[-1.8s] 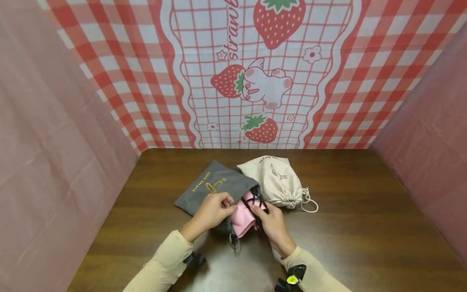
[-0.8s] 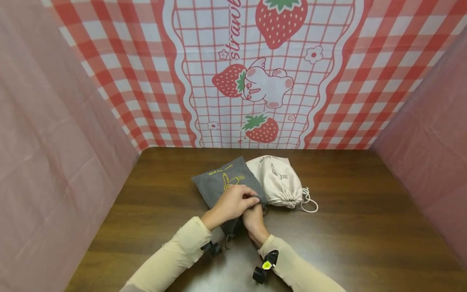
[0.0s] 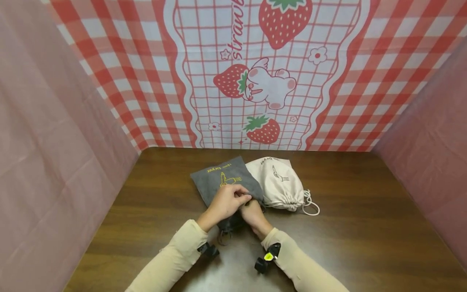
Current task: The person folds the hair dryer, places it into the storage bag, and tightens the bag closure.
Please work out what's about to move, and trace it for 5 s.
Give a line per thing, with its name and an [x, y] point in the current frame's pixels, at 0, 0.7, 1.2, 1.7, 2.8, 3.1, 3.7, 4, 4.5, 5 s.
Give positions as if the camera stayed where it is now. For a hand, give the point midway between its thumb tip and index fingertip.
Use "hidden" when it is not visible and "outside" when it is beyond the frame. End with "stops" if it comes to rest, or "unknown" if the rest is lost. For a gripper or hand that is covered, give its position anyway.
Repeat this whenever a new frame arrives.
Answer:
pink hair dryer with black cord: hidden hidden hidden hidden [231, 212] [231, 212] [231, 212] [231, 212] [226, 205] [226, 202]
left hand: [255, 195] [251, 191] [252, 194] [252, 196] [223, 203] [216, 213] [219, 216] [217, 215] [213, 203] [213, 201]
right hand: [239, 195] [252, 209] [257, 197] [253, 195] [265, 188] [266, 189] [261, 191] [261, 195] [271, 202] [271, 194]

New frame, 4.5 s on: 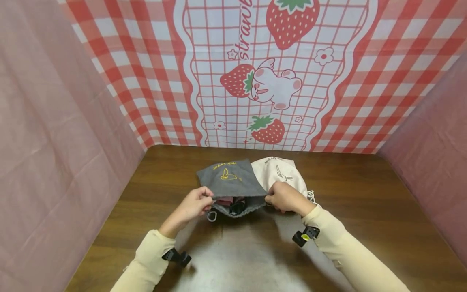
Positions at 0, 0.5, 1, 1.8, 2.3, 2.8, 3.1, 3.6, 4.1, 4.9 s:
left hand: [217, 200] [217, 199] [213, 211] [212, 200] [212, 201] [190, 192] [192, 190] [203, 175] [203, 168] [192, 177]
right hand: [275, 201] [275, 193] [275, 205] [274, 192] [278, 191] [294, 186] [295, 183] [292, 173] [294, 168] [298, 178]

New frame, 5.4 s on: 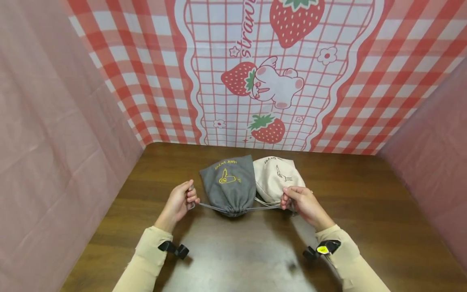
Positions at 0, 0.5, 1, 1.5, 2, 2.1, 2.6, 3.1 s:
left hand: [196, 185] [198, 189] [199, 191] [196, 194] [196, 191] [197, 191] [197, 184] [205, 179]
right hand: [288, 192] [284, 196] [289, 202] [290, 210] [291, 211] [291, 212] [295, 210] [298, 201]

